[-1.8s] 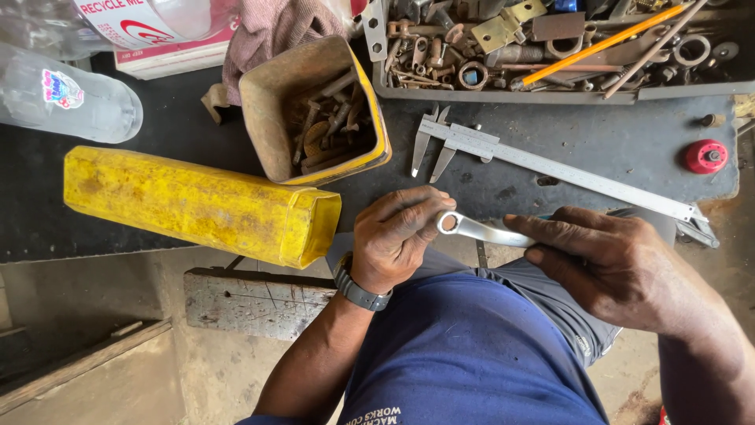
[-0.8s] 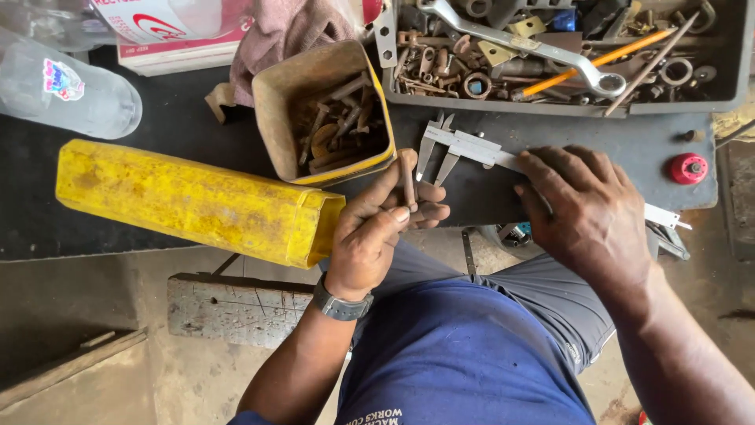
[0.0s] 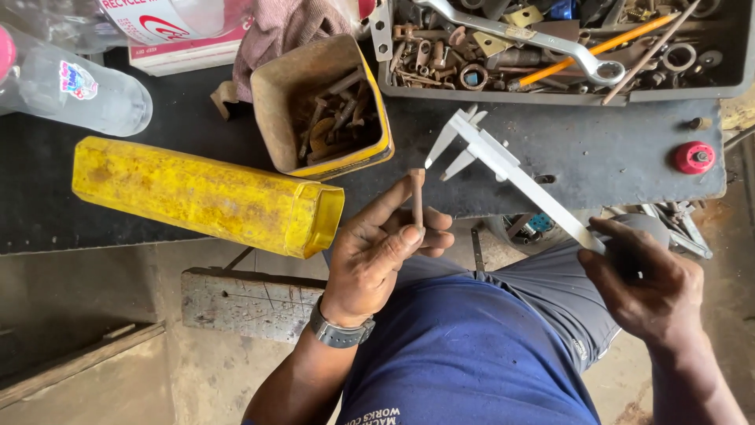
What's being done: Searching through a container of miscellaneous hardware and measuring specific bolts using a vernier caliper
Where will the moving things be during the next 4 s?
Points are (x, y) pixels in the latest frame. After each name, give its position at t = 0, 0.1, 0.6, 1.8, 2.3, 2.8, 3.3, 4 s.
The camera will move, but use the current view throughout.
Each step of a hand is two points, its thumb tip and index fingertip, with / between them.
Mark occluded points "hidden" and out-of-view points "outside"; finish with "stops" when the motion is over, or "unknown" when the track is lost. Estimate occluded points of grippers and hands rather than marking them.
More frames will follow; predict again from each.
steel vernier caliper: (540, 197) (545, 207) (598, 180) (534, 197) (534, 198) (529, 196) (528, 193) (545, 165)
rusty hex bolt: (418, 201) (417, 203) (435, 220) (450, 222) (447, 224) (446, 222) (447, 219) (420, 214)
left hand: (413, 233)/(415, 175) (412, 235)/(413, 178) (431, 256)/(433, 198) (442, 251)/(455, 205) (439, 255)/(454, 210) (434, 252)/(454, 220) (435, 247)/(455, 220) (421, 239)/(430, 210)
right hand: (583, 256)/(596, 225) (586, 264)/(601, 236) (592, 224)/(607, 181) (514, 211)/(533, 179) (512, 211)/(525, 179) (509, 210)/(519, 176) (509, 205)/(519, 174) (531, 178)/(543, 149)

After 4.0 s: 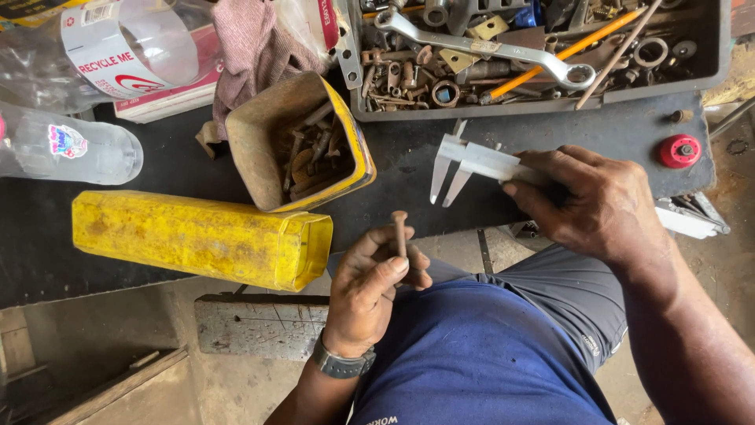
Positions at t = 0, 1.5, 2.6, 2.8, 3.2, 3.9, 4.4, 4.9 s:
rusty hex bolt: (400, 235) (450, 206) (444, 205) (433, 205) (447, 182) hidden hidden hidden
left hand: (402, 261)/(410, 230) (434, 219)/(430, 208) (453, 218)/(444, 192) (422, 214)/(411, 193) (410, 214)/(402, 197) (411, 218)/(408, 210) (423, 214)/(417, 206) (429, 213)/(423, 205)
right hand: (507, 189)/(515, 159) (479, 196)/(470, 182) (454, 207)/(441, 185) (450, 206)/(446, 191) (475, 189)/(476, 174) (543, 177)/(538, 175) (620, 150)/(618, 143) (624, 149)/(620, 145)

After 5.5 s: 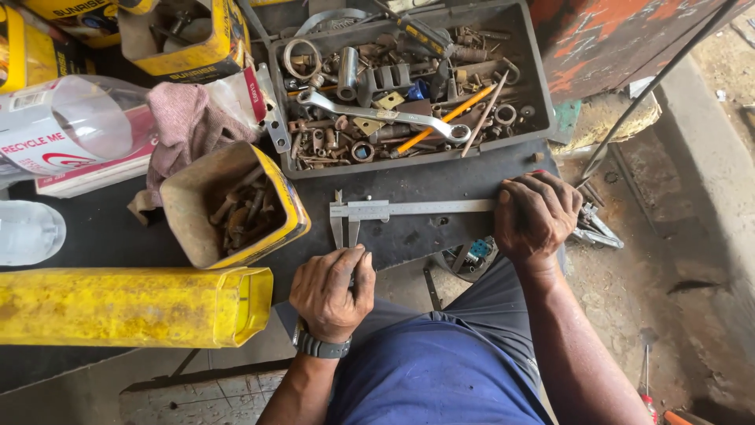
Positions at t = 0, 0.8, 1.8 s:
steel vernier caliper: (444, 207) (444, 207) (458, 227)
left hand: (365, 253)/(364, 246) (366, 260)/(364, 255) (345, 270)/(338, 261)
right hand: (501, 194)/(502, 186) (451, 231)/(452, 212) (481, 238)/(487, 230)

